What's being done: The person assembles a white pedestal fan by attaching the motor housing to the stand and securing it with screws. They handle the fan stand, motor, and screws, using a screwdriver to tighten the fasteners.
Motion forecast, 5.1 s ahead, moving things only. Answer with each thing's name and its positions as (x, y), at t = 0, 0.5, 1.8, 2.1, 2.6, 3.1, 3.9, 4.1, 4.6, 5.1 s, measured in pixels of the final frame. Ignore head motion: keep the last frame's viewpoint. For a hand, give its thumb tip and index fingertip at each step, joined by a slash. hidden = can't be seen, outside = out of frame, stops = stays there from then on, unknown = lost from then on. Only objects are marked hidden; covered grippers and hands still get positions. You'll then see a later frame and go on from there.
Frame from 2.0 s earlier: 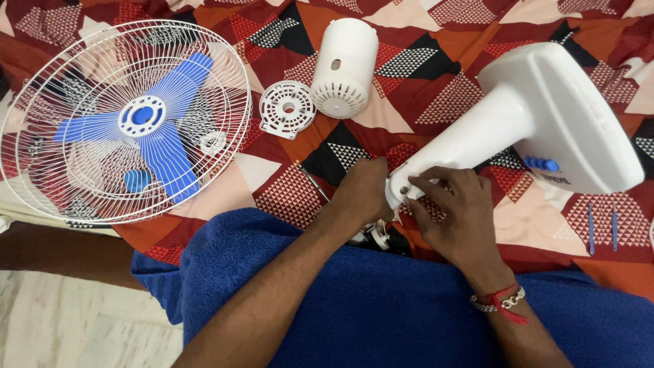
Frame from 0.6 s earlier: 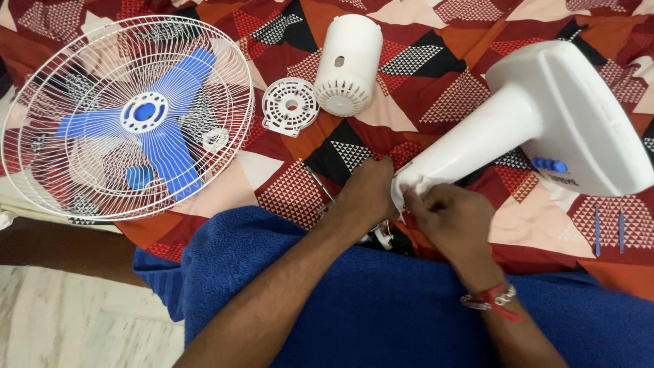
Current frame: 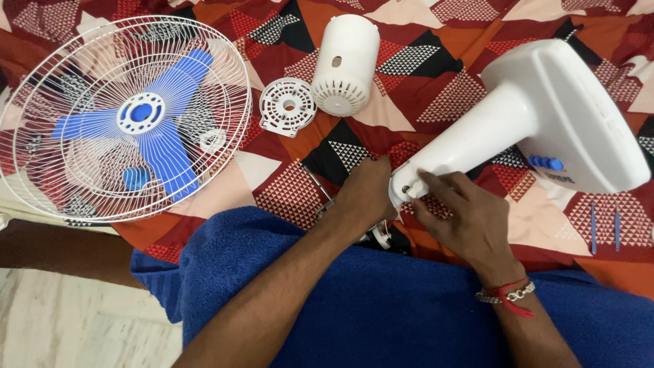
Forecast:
metal fan motor: (373, 232) (376, 233) (368, 229) (365, 225) (361, 222) (365, 226) stops
left hand: (394, 220)/(386, 185) (392, 216)/(384, 183) (393, 211)/(397, 178) (392, 205)/(397, 178) (392, 209)/(400, 173) (395, 203)/(400, 174) (396, 199)/(403, 181) (403, 201)/(402, 180) (401, 201)/(401, 179) (411, 201)/(402, 178)
right hand: (416, 202)/(421, 173) (409, 187)/(432, 198) (421, 204)/(419, 172) (421, 201)/(413, 174) (405, 198)/(428, 181) (406, 186)/(433, 201) (414, 178)/(425, 200) (418, 205)/(429, 168) (416, 201)/(413, 173) (418, 195)/(437, 180)

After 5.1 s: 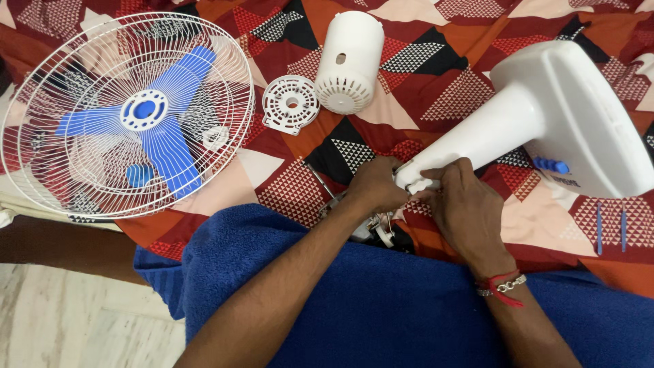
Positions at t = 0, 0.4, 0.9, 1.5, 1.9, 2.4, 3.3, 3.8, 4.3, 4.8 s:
white fan stand with base: (542, 120) (540, 117) (539, 118) (541, 116) (544, 117) (541, 116) (544, 118) (512, 108) (516, 102) (554, 115)
metal fan motor: (372, 227) (370, 226) (368, 225) (373, 230) (370, 230) (372, 233) (375, 233) (355, 225) (354, 211) (366, 215)
white wing-knob screw: (420, 185) (421, 184) (419, 185) (422, 183) (423, 184) (424, 186) (422, 184) (410, 169) hidden hidden
left hand: (415, 199)/(405, 176) (412, 200)/(405, 175) (404, 201)/(400, 177) (404, 220)/(397, 180) (394, 211)/(397, 180) (394, 210)/(399, 182) (394, 210)/(397, 182) (382, 221)/(381, 161) (353, 161)/(342, 127) (310, 103)/(303, 86)
right hand: (422, 192)/(441, 178) (413, 198)/(433, 176) (409, 197)/(429, 176) (414, 193)/(429, 175) (425, 198)/(429, 175) (414, 192)/(433, 180) (415, 183)/(438, 194) (457, 194)/(460, 140) (401, 191)/(380, 156) (418, 188)/(400, 155)

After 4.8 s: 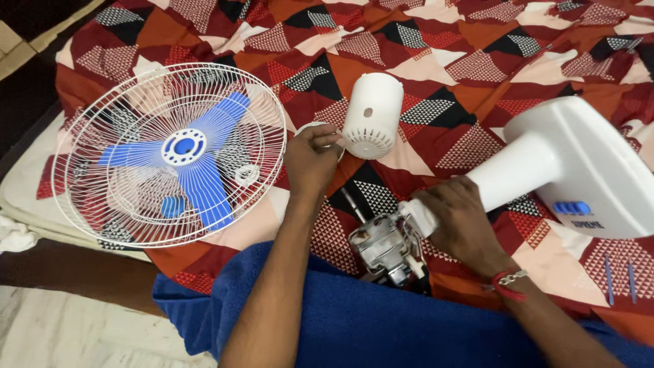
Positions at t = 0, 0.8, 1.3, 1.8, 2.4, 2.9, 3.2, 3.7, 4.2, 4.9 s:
white fan stand with base: (547, 169) (615, 196) (528, 226) (528, 190) (537, 190) (544, 205) (539, 205) (539, 208) (552, 213) (613, 191)
metal fan motor: (382, 245) (459, 173) (458, 141) (397, 129) (382, 104) (383, 104) (383, 104) (380, 105) (374, 106) (412, 179)
left hand: (341, 144)/(335, 130) (419, 197)/(423, 145) (422, 194)/(426, 154) (385, 161)/(371, 116) (393, 159)/(365, 122) (389, 157)/(363, 118) (392, 156)/(370, 121) (386, 149)/(366, 122) (368, 142)/(364, 128) (351, 159)/(389, 158)
right hand: (430, 224)/(416, 193) (483, 178)/(508, 133) (489, 154)/(453, 132) (427, 189)/(434, 136) (421, 180)/(434, 130) (438, 194)/(438, 139) (431, 197)/(438, 136) (429, 196)/(437, 136) (425, 199)/(445, 157) (494, 201)/(504, 163)

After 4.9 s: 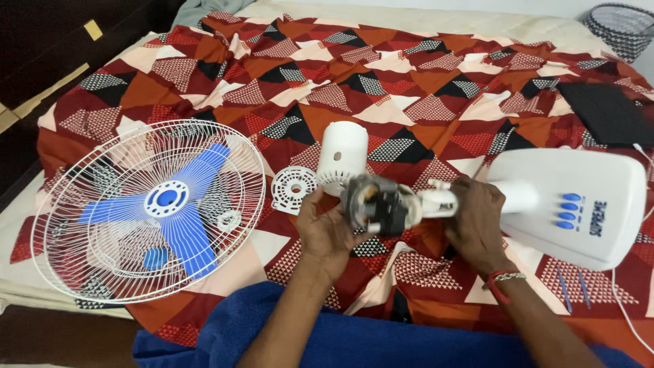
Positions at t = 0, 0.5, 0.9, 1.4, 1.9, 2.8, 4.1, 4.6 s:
white fan stand with base: (536, 202) (517, 200) (520, 200) (518, 199) (519, 200) (517, 202) stops
metal fan motor: (374, 205) (374, 256) (384, 276) (365, 265) (364, 266) (368, 273) stops
white wing-knob screw: (439, 185) (439, 185) (427, 231) (424, 230) (426, 230) (429, 229) (428, 227) hidden
left hand: (317, 191)/(352, 188) (378, 229)/(376, 229) (385, 242)/(353, 249) (415, 256)/(403, 227) (414, 257)/(407, 226) (414, 264)/(400, 245) stops
right hand: (448, 219)/(450, 185) (442, 243)/(432, 216) (420, 242)/(427, 227) (420, 240)/(423, 226) (426, 244)/(413, 230) (435, 238)/(433, 225) (428, 235)/(431, 224) (418, 242)/(417, 232)

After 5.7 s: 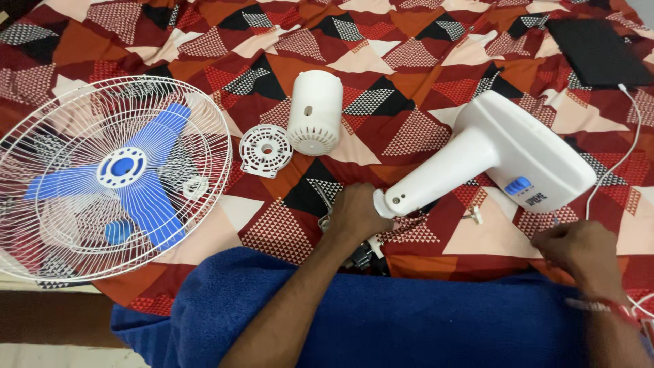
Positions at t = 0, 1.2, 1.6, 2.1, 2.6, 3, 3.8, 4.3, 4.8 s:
white fan stand with base: (496, 153) (495, 156) (493, 155) (497, 153) (505, 168) (503, 163) (500, 168) (499, 168) (505, 165)
small blue screwdriver: (557, 222) (404, 196) (402, 195) (400, 195) (401, 209) (401, 219) (396, 222) hidden hidden
left hand: (396, 230)/(376, 208) (397, 227)/(380, 201) (398, 226)/(380, 203) (396, 232)/(381, 202) (384, 242)/(389, 200) (389, 237)/(393, 213) (386, 239)/(380, 212) (377, 237)/(378, 208) (380, 238)/(383, 208)
right hand: (537, 238)/(541, 240) (405, 191)/(404, 183) (402, 194)/(395, 187) (408, 187)/(404, 185) (393, 220)/(398, 216) (414, 221)/(418, 233) (407, 222)/(392, 228) (402, 224)/(407, 232) (414, 219)/(403, 228)

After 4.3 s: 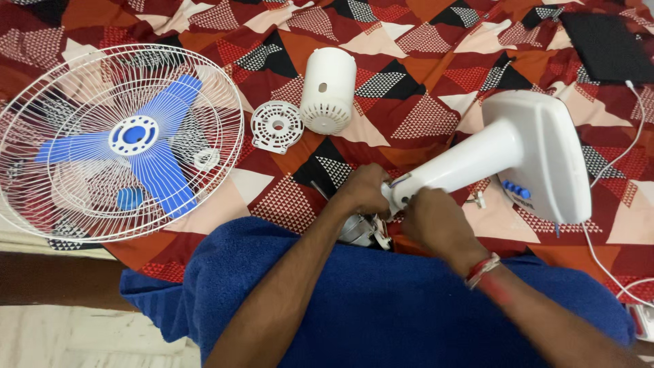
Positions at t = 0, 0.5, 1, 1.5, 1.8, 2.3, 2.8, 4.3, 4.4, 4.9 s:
right hand: (411, 206)/(414, 214) (423, 201)/(412, 210) (410, 216)/(418, 215) (422, 205)/(415, 214) (416, 209)/(420, 216) (411, 210)/(409, 224) (412, 210)/(401, 217) (416, 194)/(411, 183) (424, 202)/(407, 184) (413, 197)/(410, 177)

